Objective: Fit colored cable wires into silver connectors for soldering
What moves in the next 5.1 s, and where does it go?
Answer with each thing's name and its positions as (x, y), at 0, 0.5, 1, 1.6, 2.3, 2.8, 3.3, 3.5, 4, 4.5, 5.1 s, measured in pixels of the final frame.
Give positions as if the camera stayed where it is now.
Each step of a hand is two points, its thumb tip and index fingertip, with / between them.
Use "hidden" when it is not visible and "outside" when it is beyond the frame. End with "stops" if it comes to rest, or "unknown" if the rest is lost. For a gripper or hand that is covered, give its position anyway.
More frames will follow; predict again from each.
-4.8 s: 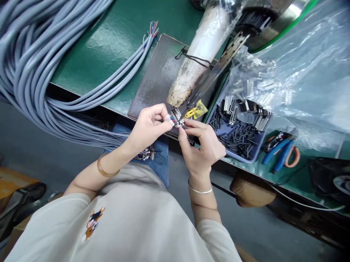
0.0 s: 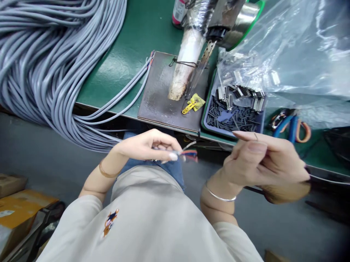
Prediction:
gray cable with colored wire ends: (180, 154) (176, 129) (174, 128) (174, 129) (175, 130) (175, 133) (178, 133) (179, 132) (178, 132) (177, 132) (172, 128)
thin silver solder wire: (255, 136) (201, 114) (200, 114) (198, 114) (194, 113) (196, 113) (196, 115) (196, 116) (194, 114) (192, 113) (187, 116)
left hand: (178, 159)/(179, 157) (183, 134)/(175, 132) (179, 132)/(173, 127) (180, 133)/(175, 134) (175, 132)/(175, 134) (177, 134)/(178, 133) (179, 135)/(180, 136) (178, 135)/(180, 136) (176, 135)/(178, 135) (175, 136)/(177, 136) (174, 129)/(172, 131)
right hand: (248, 140)/(230, 132) (183, 130)/(181, 129) (181, 128)/(180, 133) (182, 127)/(180, 131) (183, 129)/(181, 131) (183, 130)/(183, 133) (188, 132)/(187, 135) (188, 132)/(187, 134) (187, 131)/(184, 133) (184, 130)/(181, 130) (178, 132)/(174, 131)

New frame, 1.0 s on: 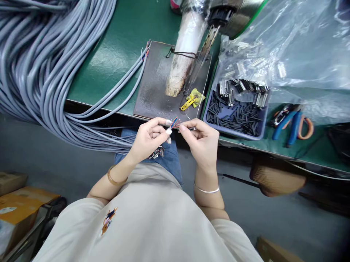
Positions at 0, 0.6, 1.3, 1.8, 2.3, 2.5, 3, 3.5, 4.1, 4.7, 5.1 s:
gray cable with colored wire ends: (172, 127) (172, 127) (172, 128) (173, 131) (175, 131) (177, 131) (176, 130) (175, 130) (169, 126) (174, 129) (178, 131)
thin silver solder wire: (199, 111) (197, 111) (193, 110) (195, 110) (195, 112) (195, 113) (193, 111) (190, 109) (185, 113) (191, 110) (198, 112)
left hand: (176, 131)/(170, 125) (177, 132)/(173, 132) (173, 131)/(173, 132) (174, 132)/(176, 132) (176, 133)/(177, 134) (175, 134)/(177, 135) (173, 134)/(176, 134) (172, 134)/(175, 135) (171, 128)/(170, 130) (172, 133)/(176, 131) (175, 135)/(180, 133)
right hand: (179, 126)/(178, 131) (180, 125)/(178, 129) (181, 127)/(179, 129) (181, 128)/(181, 131) (186, 131)/(185, 133) (186, 130)/(185, 132) (185, 129)/(182, 131) (181, 128)/(179, 128) (175, 130)/(172, 130) (181, 128)/(180, 131) (184, 132)/(184, 134)

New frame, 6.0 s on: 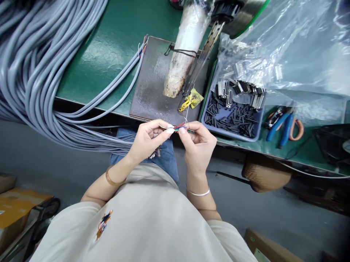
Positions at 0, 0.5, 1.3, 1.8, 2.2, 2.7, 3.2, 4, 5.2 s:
gray cable with colored wire ends: (173, 128) (172, 128) (172, 131) (169, 134) (170, 138) (168, 133) (164, 130) (164, 132) (136, 149)
thin silver solder wire: (188, 109) (191, 111) (187, 114) (188, 113) (185, 114) (189, 113) (189, 113) (190, 114) (186, 125)
left hand: (179, 134)/(174, 132) (177, 133)/(173, 133) (179, 137)/(170, 134) (173, 134)/(166, 134) (176, 139)/(166, 138) (175, 135)/(168, 137) (170, 129)/(161, 133) (168, 133)/(161, 134) (133, 149)/(135, 148)
right hand: (179, 128)/(178, 131) (179, 129)/(177, 128) (176, 133)/(175, 136) (179, 131)/(175, 129) (185, 132)/(180, 135) (176, 134)/(175, 138) (178, 130)/(176, 129) (184, 130)/(182, 128) (179, 148)/(173, 145)

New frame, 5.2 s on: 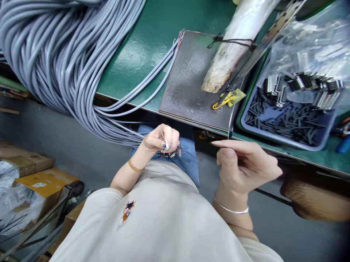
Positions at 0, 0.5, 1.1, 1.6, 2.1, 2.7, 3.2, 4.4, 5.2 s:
gray cable with colored wire ends: (165, 144) (172, 143) (188, 127) (190, 123) (186, 123) (201, 132) (198, 135) (209, 127) (208, 116)
silver multi-pin connector: hidden hidden hidden hidden hidden hidden hidden (270, 131) (219, 114)
thin silver solder wire: (230, 122) (227, 121) (229, 115) (229, 118) (223, 120) (235, 112) (268, 117) (284, 91) hidden
left hand: (164, 143)/(161, 144) (171, 144)/(168, 145) (195, 127)/(184, 128) (200, 123)/(187, 125) (194, 122)/(184, 124) (208, 133)/(196, 134) (202, 137)/(196, 140) (217, 129)/(204, 131) (219, 118)/(208, 121)
right hand: (218, 147)/(210, 143) (206, 145)/(201, 142) (203, 136)/(201, 132) (197, 138)/(192, 127) (193, 138)/(188, 133) (215, 133)/(210, 125) (249, 150)/(249, 139) (278, 134)/(286, 144) (222, 125)/(224, 127)

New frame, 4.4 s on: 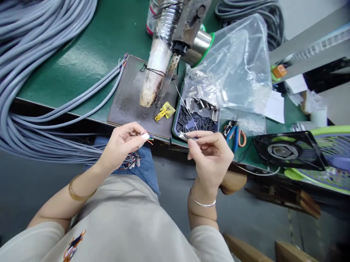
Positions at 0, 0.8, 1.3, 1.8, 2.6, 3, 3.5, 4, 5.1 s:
gray cable with colored wire ends: (146, 136) (147, 127) (147, 122) stops
silver multi-pin connector: (185, 137) (156, 125) (157, 122) (156, 123) (155, 121) (156, 121) (155, 121) (156, 121) (154, 118)
left hand: (151, 137)/(144, 139) (154, 128)/(148, 131) (154, 122)/(148, 127) (152, 125)/(148, 128) (153, 123)/(147, 127) (151, 122)/(147, 128) (152, 122)/(147, 127) stops
right hand: (188, 139)/(193, 145) (160, 134)/(160, 135) (159, 130)/(161, 133) (159, 131)/(160, 134) (158, 130)/(159, 132) (157, 129)/(159, 130) (156, 129)/(159, 133) (155, 129)/(157, 131) (155, 127)/(157, 128)

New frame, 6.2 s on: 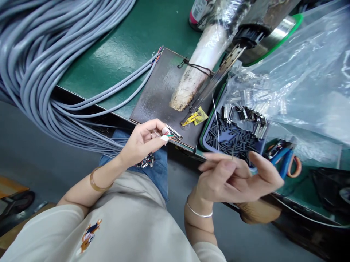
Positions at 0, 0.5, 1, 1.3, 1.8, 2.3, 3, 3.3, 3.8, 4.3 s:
gray cable with colored wire ends: (163, 135) (167, 136) (169, 127) (169, 125) (171, 125) (172, 125) (170, 130) (170, 128) stops
silver multi-pin connector: (173, 132) (174, 131) (178, 122) (179, 122) (182, 122) (183, 122) (178, 125) (179, 122) stops
left hand: (173, 138)/(166, 136) (177, 140)/(169, 140) (178, 127)/(170, 129) (177, 125)/(171, 128) (178, 127)/(172, 128) (180, 126)/(172, 128) (182, 131)/(171, 131) (178, 129)/(170, 130) (177, 125)/(171, 128) (178, 126)/(173, 129)
right hand: (220, 157)/(240, 154) (180, 142)/(182, 142) (180, 137)/(185, 139) (182, 135)/(186, 137) (183, 135)/(187, 136) (183, 134)/(187, 135) (183, 136)/(186, 137) (181, 134)/(185, 138) (181, 132)/(185, 136) (181, 132)/(185, 139)

